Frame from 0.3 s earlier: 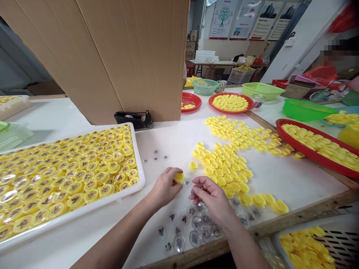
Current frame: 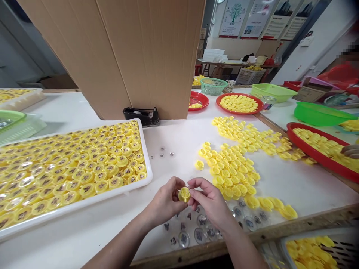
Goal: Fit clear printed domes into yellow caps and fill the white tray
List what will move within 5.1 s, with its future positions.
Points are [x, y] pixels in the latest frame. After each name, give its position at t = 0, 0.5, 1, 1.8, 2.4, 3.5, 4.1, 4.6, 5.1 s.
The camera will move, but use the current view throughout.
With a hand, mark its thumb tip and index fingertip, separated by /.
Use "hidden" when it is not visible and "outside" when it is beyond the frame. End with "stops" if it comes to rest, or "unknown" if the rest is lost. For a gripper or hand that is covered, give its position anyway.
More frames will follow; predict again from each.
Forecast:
yellow plastic cap: [184, 194] [179, 198] [177, 198] [178, 193] [180, 193] [180, 195] [180, 194] [179, 192] [178, 190]
clear printed dome: [189, 192] [180, 196] [179, 196] [181, 193] [182, 193] [183, 194] [182, 194] [179, 191] [178, 189]
left hand: [189, 203]/[187, 190] [181, 206]/[182, 193] [185, 208]/[181, 196] [185, 202]/[185, 190] [185, 203]/[186, 190] [178, 202]/[188, 188] [177, 202]/[185, 188] [184, 197]/[182, 189] [182, 198]/[183, 193]
right hand: [190, 190]/[189, 185] [188, 196]/[177, 189] [188, 203]/[179, 195] [184, 199]/[177, 187] [186, 200]/[178, 187] [187, 198]/[180, 189] [187, 196]/[179, 190] [186, 197]/[184, 186] [181, 192]/[182, 196]

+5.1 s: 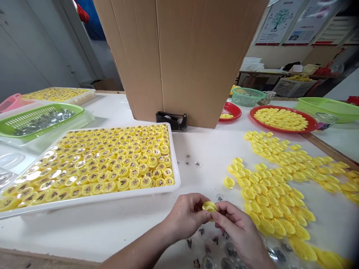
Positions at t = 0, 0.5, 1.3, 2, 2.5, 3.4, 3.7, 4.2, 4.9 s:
yellow plastic cap: [209, 208] [164, 151] stops
clear printed dome: [209, 206] [163, 150] [166, 149] stops
yellow plastic cap: [229, 182] [229, 182] [230, 182] [211, 200] [200, 195] [201, 199] [200, 195] [207, 202] [208, 204]
clear printed dome: [220, 198] [220, 198] [220, 198] hidden hidden hidden [219, 188] [211, 198] [212, 206]
left hand: [214, 218]/[214, 212] [167, 157]/[167, 153] [158, 158]/[161, 155] [210, 192]/[211, 191] [197, 189]/[201, 189] [199, 191]/[203, 193] [197, 189]/[200, 189] [209, 199]/[210, 193] [212, 203]/[210, 197]
right hand: [213, 211]/[212, 215] [229, 201]/[226, 192] [236, 186]/[234, 181] [214, 203]/[211, 196] [221, 199]/[218, 204] unknown

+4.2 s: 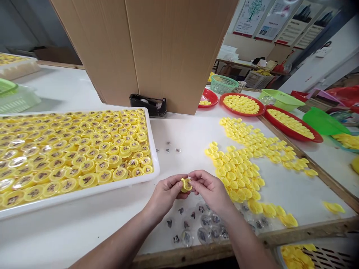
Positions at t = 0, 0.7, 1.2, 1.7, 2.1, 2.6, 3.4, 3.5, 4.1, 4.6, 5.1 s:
yellow plastic cap: [186, 185] [187, 187] [188, 187] [188, 189] [189, 189] [190, 191] [192, 192] [191, 191] [189, 190] [187, 191] [182, 184]
clear printed dome: [190, 180] [190, 187] [192, 188] [191, 188] [193, 189] [194, 190] [196, 192] [195, 192] [190, 188] [188, 189] [182, 182]
left hand: [187, 182]/[189, 176] [190, 185]/[189, 179] [191, 187]/[190, 180] [191, 185]/[190, 182] [192, 188]/[191, 184] [192, 189]/[191, 185] [195, 193]/[192, 187] [195, 193]/[192, 186] [194, 195]/[191, 187] [192, 191]/[191, 189] [179, 183]/[181, 179]
right hand: [191, 181]/[188, 178] [192, 192]/[188, 184] [193, 194]/[190, 185] [192, 195]/[190, 181] [193, 195]/[194, 191] [197, 196]/[190, 186] [197, 197]/[195, 194] [197, 197]/[195, 194] [193, 198]/[193, 188] [191, 194]/[188, 197] [191, 185]/[185, 184]

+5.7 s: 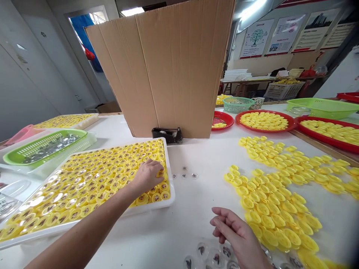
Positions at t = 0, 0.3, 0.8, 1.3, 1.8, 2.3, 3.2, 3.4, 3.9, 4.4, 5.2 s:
yellow plastic cap: hidden hidden hidden [240, 204] [195, 220] [193, 215] [195, 218] [197, 219] [198, 222] [197, 221] [201, 224]
clear printed dome: hidden hidden [236, 225] [236, 225] [236, 225] [229, 229] [204, 220] [201, 219] [203, 224] stops
left hand: [162, 175]/[164, 171] [162, 169]/[164, 166] [174, 184]/[175, 176] [196, 219]/[198, 216] [194, 214]/[199, 213] [190, 210]/[196, 207] [194, 216]/[199, 210] [194, 217]/[199, 209] [197, 220]/[201, 213] [199, 222]/[201, 212] [204, 231]/[202, 223]
right hand: [214, 218]/[211, 212] [211, 218]/[209, 214] [256, 210]/[256, 211] [242, 206]/[242, 202] [229, 221]/[222, 219] [234, 221]/[227, 220] [204, 220]/[198, 211] [202, 219]/[201, 215] [204, 228]/[198, 219] [204, 229]/[196, 214] [202, 228]/[202, 223]

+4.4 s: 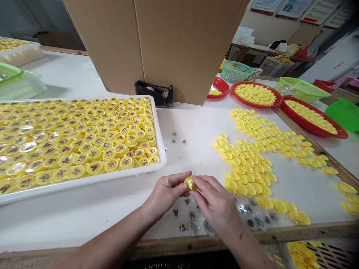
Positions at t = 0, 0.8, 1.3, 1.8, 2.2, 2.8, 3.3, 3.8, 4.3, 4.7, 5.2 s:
yellow plastic cap: [190, 183] [193, 185] [192, 184] [175, 173] [138, 141] [136, 146] hidden hidden hidden hidden hidden
clear printed dome: [194, 184] [193, 184] [193, 182] [176, 172] [138, 140] [136, 145] hidden hidden hidden hidden hidden
yellow plastic cap: hidden hidden hidden hidden hidden hidden [245, 192] [245, 192] [235, 187] [184, 183] [183, 178]
clear printed dome: hidden hidden hidden hidden hidden hidden [214, 187] [214, 187] [214, 187] [209, 183] [202, 178]
left hand: [193, 185]/[193, 175] [197, 191]/[193, 183] [192, 189]/[191, 182] [174, 176]/[178, 170] [143, 146]/[145, 138] [143, 150]/[145, 144] [138, 147]/[137, 140] [188, 190]/[189, 186] [189, 187]/[190, 184] [184, 178]/[190, 178] [182, 175]/[187, 172]

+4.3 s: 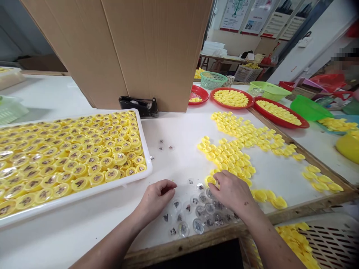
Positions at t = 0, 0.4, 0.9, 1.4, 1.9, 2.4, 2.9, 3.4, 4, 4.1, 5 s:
yellow plastic cap: [217, 183] [169, 185] [168, 181] [169, 191] [171, 192] [168, 190] [168, 190] [166, 192] [174, 188] [174, 187] [167, 183]
clear printed dome: [200, 187] [195, 184] [187, 179] [173, 187] [177, 191] [174, 188] [173, 190] [170, 188] [176, 186] [176, 186] [169, 182]
left hand: [176, 189]/[177, 187] [169, 181]/[175, 181] [167, 178]/[172, 175] [171, 181]/[174, 186] [170, 185]/[177, 192] [168, 180]/[175, 189] [168, 182]/[174, 191] [169, 183]/[172, 191] [176, 191]/[177, 188] [177, 191]/[178, 187] [169, 188]/[174, 181]
right hand: [214, 182]/[217, 185] [180, 188]/[180, 182] [188, 177]/[184, 176] [174, 182]/[171, 181] [179, 196]/[173, 190] [176, 193]/[171, 185] [176, 194]/[167, 187] [172, 194]/[168, 191] [178, 192]/[177, 185] [179, 189]/[178, 186] [171, 179]/[170, 180]

